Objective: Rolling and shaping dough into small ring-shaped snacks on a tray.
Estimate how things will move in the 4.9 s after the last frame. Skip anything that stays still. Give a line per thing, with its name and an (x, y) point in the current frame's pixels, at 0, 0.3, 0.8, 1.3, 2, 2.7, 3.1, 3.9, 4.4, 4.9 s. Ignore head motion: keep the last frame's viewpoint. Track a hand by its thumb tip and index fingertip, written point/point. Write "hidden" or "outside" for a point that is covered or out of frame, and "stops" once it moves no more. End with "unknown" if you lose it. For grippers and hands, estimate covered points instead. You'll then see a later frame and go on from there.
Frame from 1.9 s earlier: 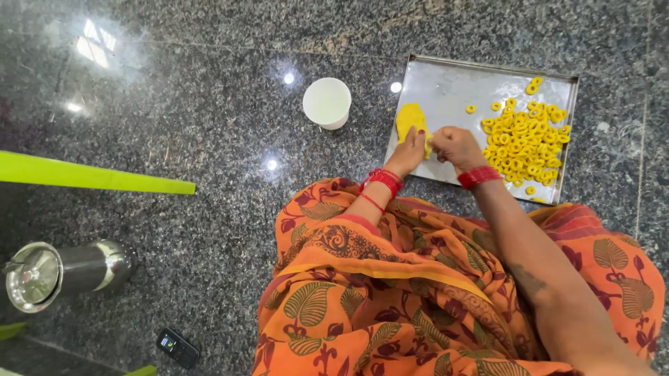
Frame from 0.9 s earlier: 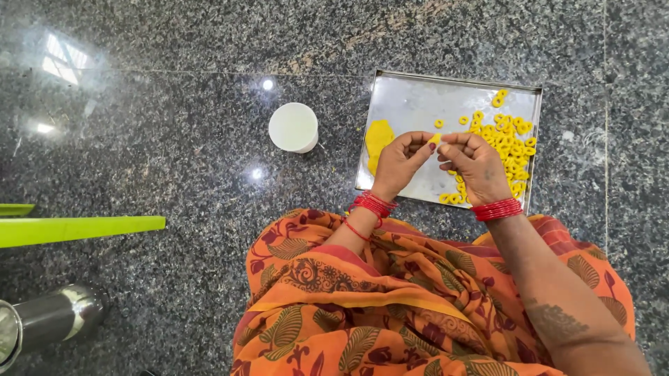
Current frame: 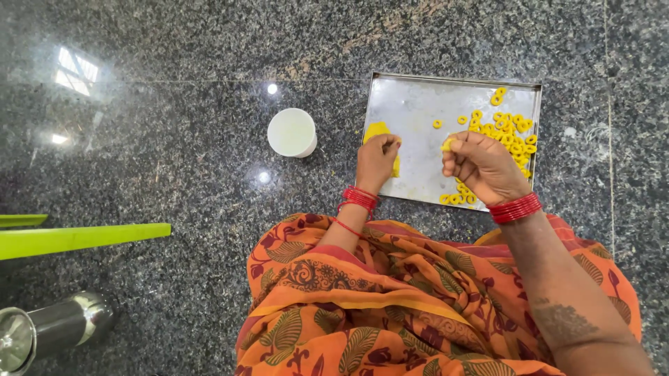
small piece of yellow dough: (447, 144) (451, 132) (448, 138) (436, 145) (374, 112) (401, 124) (424, 136) (450, 143) stops
left hand: (399, 142)/(398, 140) (383, 158)/(378, 156) (426, 153)/(420, 142) (431, 147)/(433, 139) (366, 113)/(374, 119) (396, 127)/(395, 125) (415, 132)/(418, 132) (437, 145)/(439, 140) (436, 143)/(437, 138) (433, 143)/(433, 136)
right hand: (457, 147)/(452, 154) (463, 140)/(455, 132) (459, 137)/(456, 142) (448, 141)/(437, 152) (436, 148)/(435, 141) (399, 175)/(394, 167) (444, 149)/(442, 126) (457, 150)/(456, 138) (464, 143)/(458, 152) (464, 144)/(460, 149)

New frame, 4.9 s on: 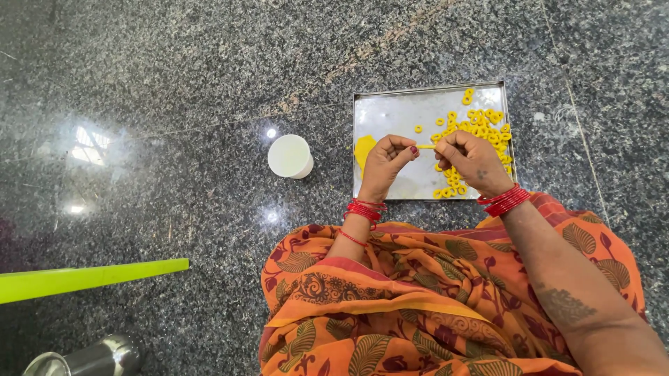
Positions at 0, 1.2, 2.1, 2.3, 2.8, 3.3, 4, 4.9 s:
small piece of yellow dough: (425, 146) (420, 150) (422, 149) (421, 142) (405, 166) hidden hidden (395, 153)
left hand: (413, 150)/(412, 144) (414, 152)/(414, 145) (410, 150)/(411, 143) (396, 138)/(406, 133) (375, 137)/(416, 128) (396, 168)/(419, 153) (402, 172)/(417, 152) (388, 150)/(387, 137)
right hand: (442, 147)/(441, 152) (426, 148)/(428, 156) (432, 143)/(428, 163) (430, 142)/(424, 156) (434, 148)/(429, 150) (399, 176)/(411, 136) (416, 183)/(417, 152) (410, 170)/(404, 178)

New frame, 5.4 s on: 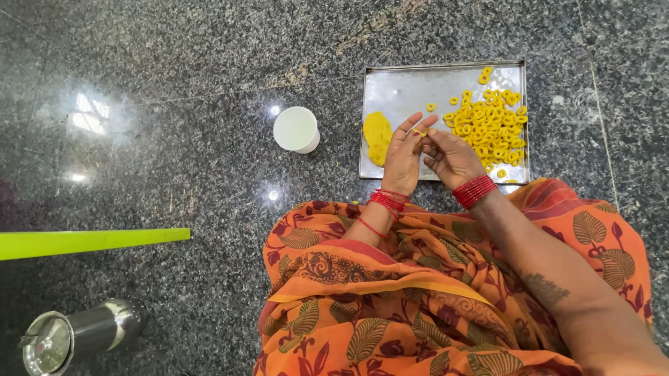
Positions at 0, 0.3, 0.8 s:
left hand: (416, 134)/(420, 115) (413, 135)/(418, 138) (411, 134)/(413, 134)

